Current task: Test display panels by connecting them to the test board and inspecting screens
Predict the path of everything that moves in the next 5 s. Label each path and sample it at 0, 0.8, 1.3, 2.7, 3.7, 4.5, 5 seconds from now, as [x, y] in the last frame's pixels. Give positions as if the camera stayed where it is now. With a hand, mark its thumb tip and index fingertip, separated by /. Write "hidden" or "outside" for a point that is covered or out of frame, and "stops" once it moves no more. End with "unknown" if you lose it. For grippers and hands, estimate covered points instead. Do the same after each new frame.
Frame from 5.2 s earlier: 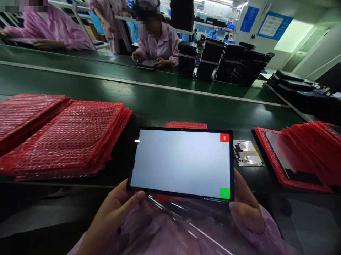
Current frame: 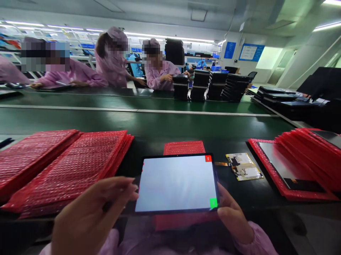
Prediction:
left hand: [133, 184]/[130, 180] [145, 168]/[141, 166] [153, 172]/[151, 167] [148, 172]/[146, 173] [151, 183]/[150, 173] [155, 180]/[151, 173] [154, 185]/[147, 175]
right hand: [220, 213]/[214, 183] [217, 219]/[210, 187] [216, 215]/[211, 185] [215, 215]/[210, 187] [216, 198]/[216, 179] [238, 154]/[236, 153] [239, 158]/[235, 155]

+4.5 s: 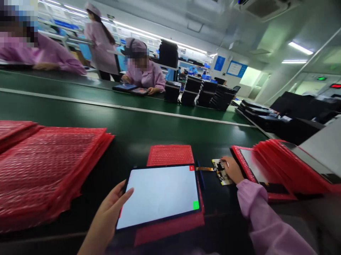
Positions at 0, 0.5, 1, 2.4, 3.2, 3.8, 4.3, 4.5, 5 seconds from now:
tablet display panel: [160, 195] [162, 196] hidden [176, 177] stops
blue pen: [201, 176] [201, 176] [201, 176] [201, 176] [201, 177] [189, 196] [175, 191] [173, 187] [169, 184]
orange flex cable: [205, 169] [205, 169] [205, 169] [188, 169] [187, 166] [188, 166] [182, 168] stops
left hand: [138, 187]/[133, 179] [137, 192]/[128, 182] [152, 195]/[153, 181] [169, 189]/[173, 174] [168, 174]/[168, 165] [165, 168]/[165, 165] [153, 170]/[157, 169] [154, 173]/[157, 170] [156, 174]/[158, 170]

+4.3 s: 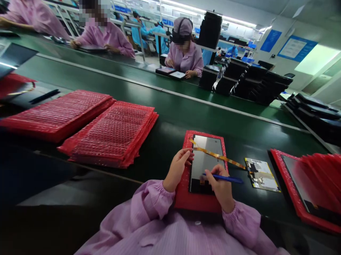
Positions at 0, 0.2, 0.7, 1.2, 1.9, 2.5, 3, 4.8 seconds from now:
tablet display panel: [208, 163] [208, 163] [208, 163] [208, 163] [208, 163] [208, 163] [203, 157] [312, 176]
red bubble-wrap sleeve: [202, 171] [202, 171] [202, 171] [202, 171] [202, 171] [202, 171] [197, 166] [309, 182]
blue pen: [223, 178] [222, 176] [221, 178] [247, 187] [233, 175] stops
orange flex cable: [217, 156] [217, 153] [217, 153] [217, 153] [261, 167] [263, 170] stops
left hand: [190, 151]/[192, 150] [191, 153]/[192, 151] [192, 154]/[193, 152] [193, 154]/[193, 151] [187, 155]/[185, 150] [186, 159]/[186, 155] [199, 159]/[197, 163] [295, 181]/[294, 172]
right hand: [207, 169]/[211, 175] [208, 169]/[214, 181] [208, 170]/[213, 182] [240, 178]/[235, 172] [276, 170]/[273, 164] [241, 188]/[237, 171] [223, 171]/[221, 170] outside

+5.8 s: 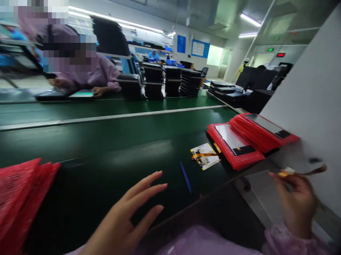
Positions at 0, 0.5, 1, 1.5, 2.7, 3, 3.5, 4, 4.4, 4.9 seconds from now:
blue pen: [185, 176] [185, 176] [185, 176] [175, 164] [180, 174] [178, 179] [176, 181] [175, 172] stops
orange flex cable with white label: [304, 173] [213, 185] [151, 194] [116, 226] [108, 234] [108, 238] [107, 229] [113, 231] [115, 237] [113, 235]
left hand: [159, 207]/[166, 188] [143, 207]/[148, 200] [144, 201]/[144, 188] [177, 205]/[164, 185] [151, 192]/[157, 193] [151, 187]/[157, 190] [153, 188]/[157, 188] [166, 202]/[163, 189] [172, 202]/[164, 187] [176, 203]/[165, 186]
right hand: [276, 178]/[280, 178] [150, 210]/[152, 211] [178, 175]/[173, 169] [161, 165]/[163, 172] [162, 168]/[159, 167] [160, 181]/[157, 178] [159, 180]/[158, 174] [159, 173]/[162, 175] [157, 173]/[164, 178] [158, 173]/[167, 177]

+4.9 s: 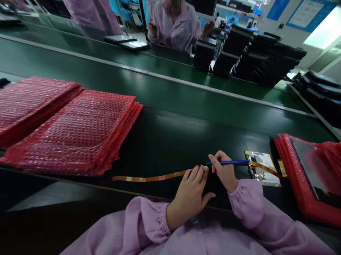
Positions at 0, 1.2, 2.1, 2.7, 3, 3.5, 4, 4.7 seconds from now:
left hand: [217, 194]/[208, 169] [220, 205]/[209, 171] stops

